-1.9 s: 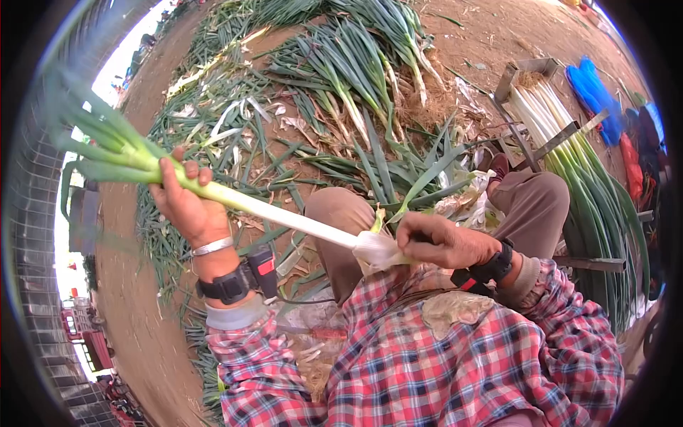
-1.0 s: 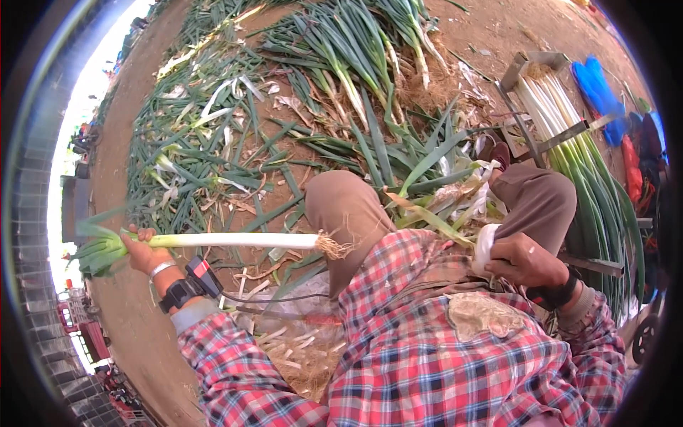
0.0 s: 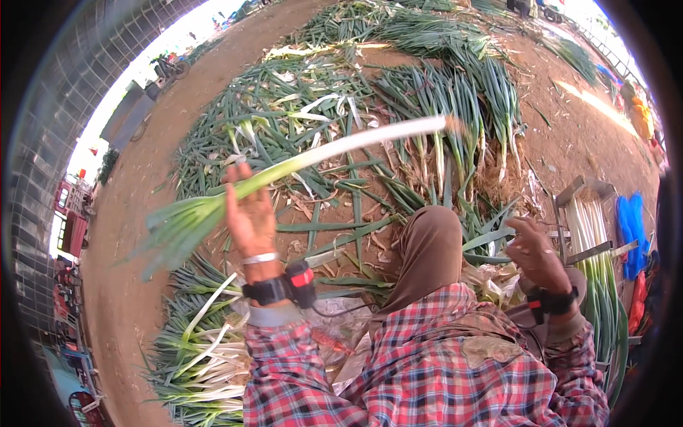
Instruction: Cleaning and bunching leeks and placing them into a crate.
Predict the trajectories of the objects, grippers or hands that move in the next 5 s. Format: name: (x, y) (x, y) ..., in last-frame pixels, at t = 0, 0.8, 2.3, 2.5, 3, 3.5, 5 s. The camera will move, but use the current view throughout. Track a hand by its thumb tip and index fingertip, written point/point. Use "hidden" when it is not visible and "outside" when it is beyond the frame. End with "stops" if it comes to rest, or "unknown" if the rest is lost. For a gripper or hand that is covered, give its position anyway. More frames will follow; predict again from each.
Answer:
thick leek with long white stalk: (272, 174) (426, 159) hidden hidden (606, 264) (605, 266) hidden
left hand: (225, 187)/(229, 171) (358, 207)/(356, 170) (461, 186)/(461, 173) (515, 177)/(518, 166) (559, 192)/(564, 188) (573, 225)/(584, 219) (431, 188)/(427, 188)
right hand: (510, 252)/(508, 226) (545, 80)/(522, 94) unknown

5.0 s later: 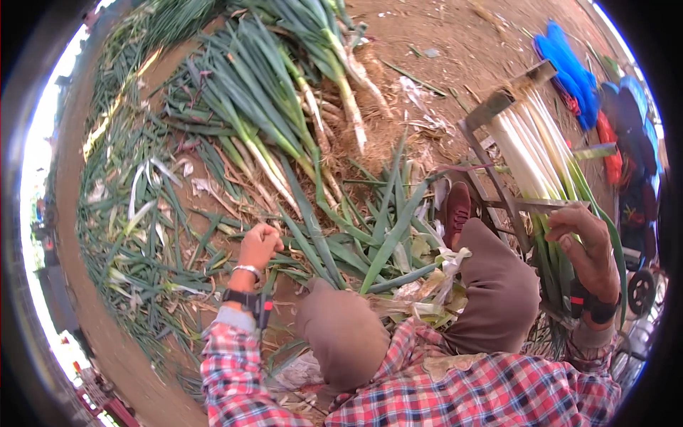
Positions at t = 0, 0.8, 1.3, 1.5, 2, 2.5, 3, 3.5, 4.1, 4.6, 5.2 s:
leek with green leaves: (259, 153) (254, 167) (228, 309) (226, 329) (301, 356) (228, 396) (243, 393) (236, 410) (152, 419) outside (156, 411)
left hand: (281, 238)/(278, 235) (312, 253)/(311, 246) (168, 304)/(175, 282) (218, 378)/(205, 343) outside outside outside outside (85, 385)/(89, 380) unknown
right hand: (559, 244)/(554, 223) (283, 192)/(289, 193) (265, 379)/(254, 356) (249, 407)/(245, 374) (342, 385)/(344, 369) outside outside outside (461, 374)/(460, 367) outside (429, 337)/(419, 329)

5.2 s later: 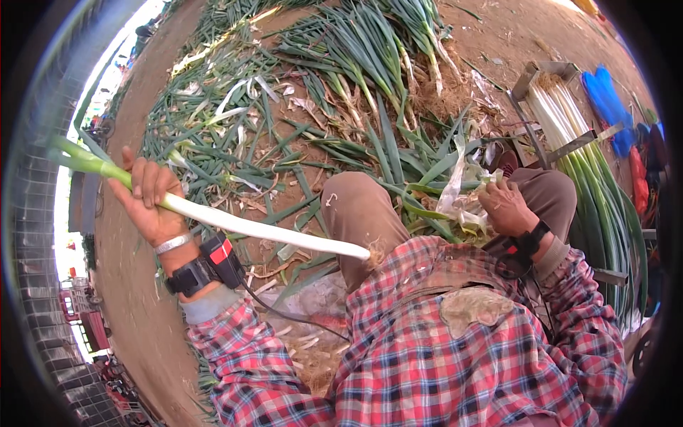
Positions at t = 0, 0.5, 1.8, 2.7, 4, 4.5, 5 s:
leek with green leaves: (176, 204) (198, 201) (165, 268) outside hidden hidden hidden
slender curved leek: hidden hidden hidden hidden (337, 97) (292, 114) (330, 129)
left hand: (107, 175)/(128, 145) (104, 185)/(128, 135) (112, 272)/(119, 246) (225, 411)/(220, 406) (320, 128)/(326, 133) (259, 90)/(268, 86) (323, 76)/(339, 75)
right hand: (477, 209)/(470, 195) (333, 229)/(344, 218) (441, 206)/(427, 173) (384, 181)/(378, 171) (345, 115)/(345, 114) (330, 129)/(323, 116) (344, 163)/(354, 146)

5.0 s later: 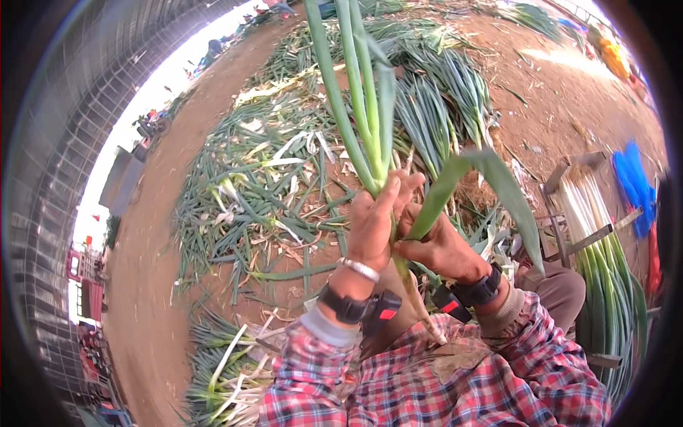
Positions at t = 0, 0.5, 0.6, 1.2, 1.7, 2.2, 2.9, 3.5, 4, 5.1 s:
slender curved leek: (388, 219) (327, 217) (343, 224) (367, 230) (320, 227) (265, 258) (281, 270) (286, 284) (258, 299) (270, 288)
left hand: (391, 173)/(402, 172) (279, 176)/(319, 162) (305, 185)/(336, 168) (353, 190)/(353, 176) (274, 176)/(280, 170) (171, 229)/(207, 196) (218, 247)/(234, 237) (189, 271)/(217, 278) (173, 302)/(198, 300) (189, 268)/(203, 272)
right hand: (394, 248)/(404, 236) (469, 293)/(468, 281) (437, 274)/(433, 258) (387, 266)/(392, 255) (434, 308)/(437, 299) (422, 284)/(417, 269) (377, 290)/(379, 282) (400, 252)/(398, 266) (445, 262)/(445, 243) (449, 236)/(441, 242)

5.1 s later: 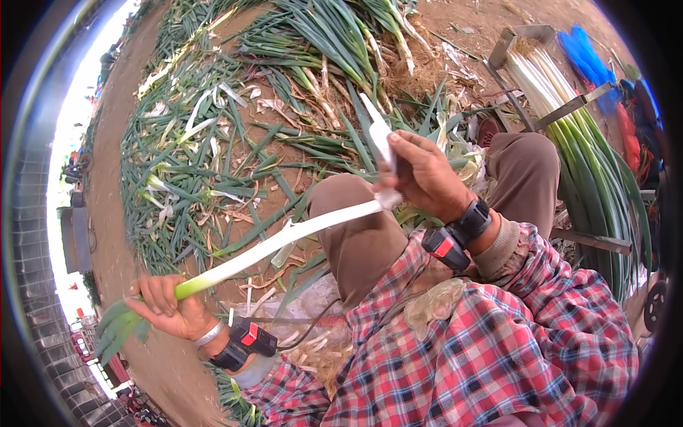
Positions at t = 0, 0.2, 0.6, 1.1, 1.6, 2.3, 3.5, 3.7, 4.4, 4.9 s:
slender curved leek: (192, 286) (188, 292) (191, 298) (195, 305) (205, 275) (210, 254) (211, 232) (210, 240) (192, 246) (185, 289)
left hand: (125, 299)/(136, 296) (122, 312)/(135, 310) (113, 309)/(128, 310) (112, 312)/(128, 314) (153, 258)/(168, 243) (170, 238)/(185, 207) (165, 252)/(160, 207) (160, 258)/(158, 212) (161, 266)/(162, 242) (149, 304)/(140, 276)
right hand: (392, 134)/(384, 145) (453, 125)/(453, 127) (331, 248)/(324, 225) (322, 262)/(331, 253) (192, 260)/(204, 263) (311, 228)/(289, 199) (280, 237)/(278, 226) (276, 236)/(278, 222) (342, 71)/(343, 71) (274, 176)/(259, 143)

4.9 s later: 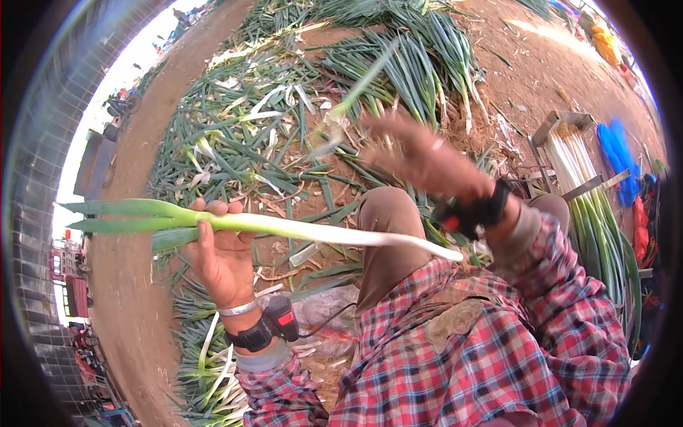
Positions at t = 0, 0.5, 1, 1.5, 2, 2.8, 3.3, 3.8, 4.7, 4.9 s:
slender curved leek: (245, 222) (250, 223) (253, 239) (212, 289) (184, 362) (231, 371) (171, 407) hidden hidden hidden
left hand: (200, 219)/(202, 191) (229, 216)/(227, 193) (214, 235)/(210, 202) (180, 288)/(179, 265) (201, 352)/(194, 342) (234, 379)/(240, 373) (177, 415)/(174, 407) (93, 266)/(99, 244) (370, 115)/(379, 105) (335, 93)/(332, 87)
right hand: (386, 155)/(378, 127) (353, 245)/(358, 232) (399, 164)/(392, 177) (436, 274)/(427, 262) (321, 314)/(302, 307) (393, 214)/(391, 210) (418, 199)/(412, 196) (453, 180)/(445, 174) (322, 210)/(300, 214) (367, 187)/(348, 191)

